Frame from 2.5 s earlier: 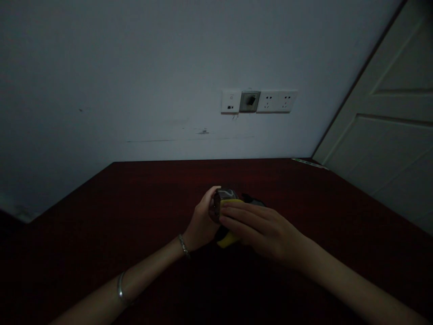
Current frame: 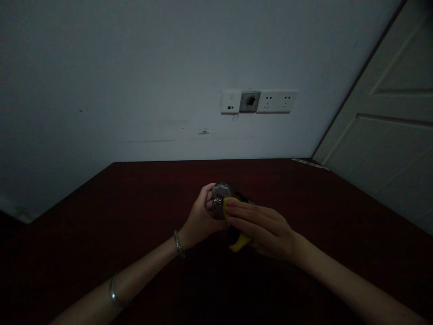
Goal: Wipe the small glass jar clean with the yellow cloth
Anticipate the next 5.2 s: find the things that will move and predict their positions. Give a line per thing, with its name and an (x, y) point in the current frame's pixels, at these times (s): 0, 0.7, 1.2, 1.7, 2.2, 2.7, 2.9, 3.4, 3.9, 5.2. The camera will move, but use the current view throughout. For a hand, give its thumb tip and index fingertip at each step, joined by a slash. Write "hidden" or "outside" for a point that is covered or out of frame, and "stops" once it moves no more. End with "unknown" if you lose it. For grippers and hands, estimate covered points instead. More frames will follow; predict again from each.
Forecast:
small glass jar: (219, 200) (218, 202) (220, 208) (218, 203) (220, 204) (221, 209) (221, 205) (223, 200) (219, 198) (220, 206)
yellow cloth: (236, 230) (235, 229) (242, 220) (233, 230) (230, 235) (228, 226) (224, 229) (224, 248) (226, 234) (234, 224)
left hand: (234, 222)/(220, 188) (233, 223)/(219, 189) (237, 233)/(222, 192) (231, 220)/(221, 190) (228, 211)/(224, 193) (241, 232)/(228, 195) (236, 225)/(226, 193) (230, 213)/(221, 190) (232, 213)/(222, 192) (237, 225)/(227, 197)
right hand: (249, 236)/(227, 222) (248, 234)/(226, 222) (247, 219)/(230, 207) (243, 231)/(225, 221) (237, 235)/(220, 226) (241, 223)/(225, 214) (235, 229)/(221, 218) (233, 250)/(214, 239) (236, 239)/(217, 228) (244, 223)/(226, 214)

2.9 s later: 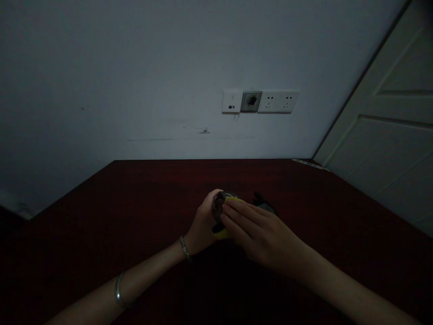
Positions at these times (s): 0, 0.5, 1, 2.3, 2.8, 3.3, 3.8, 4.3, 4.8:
yellow cloth: (224, 228) (223, 248) (226, 234) (234, 224) (230, 229) (233, 230) (231, 235) (236, 228) (236, 224)
left hand: (236, 225)/(226, 193) (230, 213)/(221, 190) (232, 213)/(222, 192) (236, 224)/(227, 196) (233, 218)/(224, 194) (234, 221)/(223, 196) (234, 217)/(222, 195) (236, 228)/(226, 200) (239, 230)/(228, 199)
right hand: (235, 229)/(221, 218) (232, 250)/(214, 239) (235, 239)/(217, 227) (244, 223)/(226, 214) (240, 231)/(222, 220) (243, 234)/(226, 223) (244, 238)/(225, 225) (247, 231)/(228, 216) (245, 220)/(228, 212)

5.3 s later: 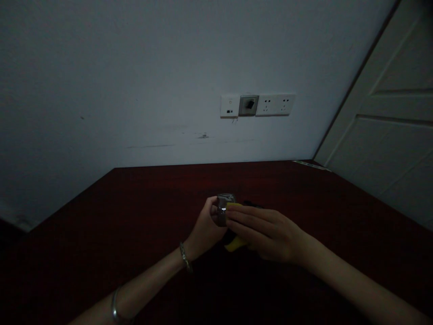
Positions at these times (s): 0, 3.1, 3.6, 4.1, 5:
small glass jar: (222, 209) (228, 205) (223, 209) (228, 215) (229, 215)
yellow cloth: (235, 237) (227, 244) (239, 229) (258, 212) (246, 214)
left hand: (238, 227)/(226, 203) (236, 217)/(226, 200) (242, 229)/(224, 198) (247, 242)/(228, 204) (245, 232)/(232, 213)
right hand: (245, 236)/(227, 226) (241, 247)/(222, 233) (250, 232)/(230, 217) (249, 206)/(241, 193) (236, 243)/(234, 192)

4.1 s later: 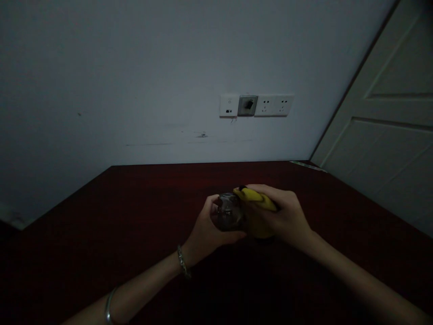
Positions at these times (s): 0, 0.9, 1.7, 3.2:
yellow cloth: (256, 208) (245, 210) (247, 206) (251, 210)
left hand: (246, 236)/(228, 200) (244, 226)/(231, 209) (245, 244)/(227, 191) (245, 235)/(228, 196)
right hand: (248, 202)/(240, 190) (235, 238)/(234, 188) (231, 227)/(234, 183) (249, 220)/(229, 190)

